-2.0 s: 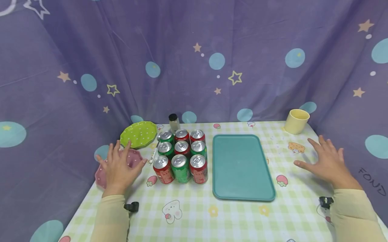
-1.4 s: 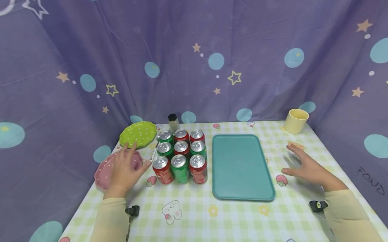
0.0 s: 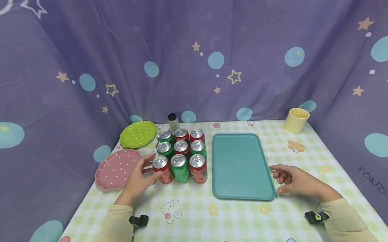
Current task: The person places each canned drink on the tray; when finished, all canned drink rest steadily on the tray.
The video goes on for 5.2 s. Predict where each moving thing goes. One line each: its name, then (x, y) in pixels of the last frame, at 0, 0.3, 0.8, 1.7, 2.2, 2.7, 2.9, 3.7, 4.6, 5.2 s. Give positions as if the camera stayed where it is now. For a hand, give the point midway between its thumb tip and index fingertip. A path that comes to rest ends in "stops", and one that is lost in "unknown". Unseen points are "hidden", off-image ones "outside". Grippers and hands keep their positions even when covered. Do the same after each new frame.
red cola can: (162, 169) (163, 169) (163, 169) (145, 158) (159, 141) (215, 140) (232, 145) (250, 146) (255, 141) (256, 141)
left hand: (154, 163) (156, 166) (157, 168) (138, 156) (152, 139) (209, 138) (228, 142) (246, 141) (248, 138) (247, 138)

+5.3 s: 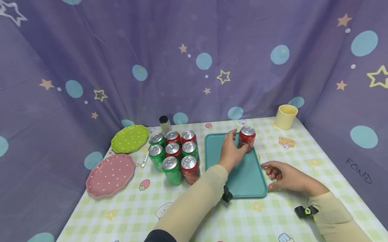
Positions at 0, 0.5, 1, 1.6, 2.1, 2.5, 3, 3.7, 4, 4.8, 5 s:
green soda can: (172, 171) (172, 171) (172, 171) (172, 171) (172, 171) (171, 171) (171, 171) (166, 167) (161, 162) (185, 145) (200, 141)
left hand: (237, 136) (234, 144) (201, 155) (155, 158) (162, 164) (168, 168) (169, 168) (161, 164) (154, 160) (179, 141) (195, 137)

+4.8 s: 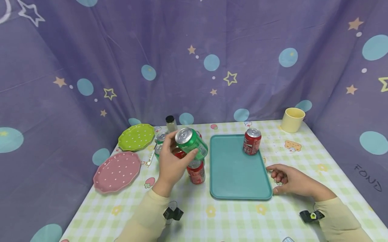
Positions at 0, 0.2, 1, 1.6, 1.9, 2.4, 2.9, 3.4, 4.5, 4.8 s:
green soda can: (192, 144) (207, 141) (236, 146) (236, 142) stops
left hand: (185, 141) (201, 137) (232, 142) (232, 138) (231, 136) (231, 136) (230, 135) (230, 138) (190, 161) (192, 167)

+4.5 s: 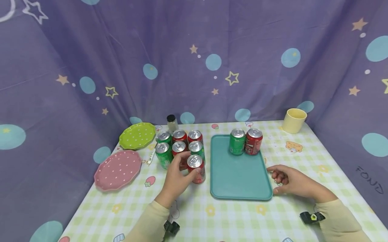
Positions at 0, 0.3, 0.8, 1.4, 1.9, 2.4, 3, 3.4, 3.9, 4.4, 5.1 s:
red cola can: (196, 169) (196, 169) (196, 169) (196, 169) (195, 164) (209, 156) (225, 151) (223, 145) (221, 142) stops
left hand: (191, 161) (192, 166) (192, 167) (191, 167) (190, 162) (204, 154) (220, 148) (218, 144) (216, 138) (216, 139) (219, 131)

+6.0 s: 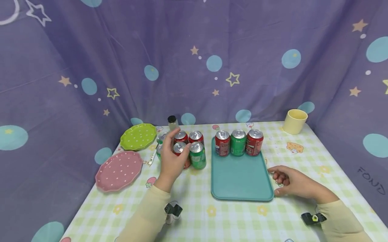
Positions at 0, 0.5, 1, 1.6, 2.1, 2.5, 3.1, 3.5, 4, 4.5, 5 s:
green soda can: (166, 156) (166, 156) (165, 156) (166, 156) (166, 156) (164, 156) (159, 150) (160, 146) (190, 146) (222, 151) (240, 156)
left hand: (180, 136) (159, 146) (160, 152) (161, 154) (161, 154) (158, 153) (153, 149) (154, 145) (185, 142) (218, 149) (236, 153)

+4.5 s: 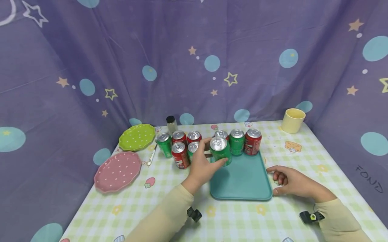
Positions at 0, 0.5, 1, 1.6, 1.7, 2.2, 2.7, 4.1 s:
green soda can: (221, 151) (238, 156) (250, 155) (255, 153) stops
left hand: (216, 148) (234, 153) (246, 151) (250, 150) (250, 150) (251, 150) (250, 150) (172, 143)

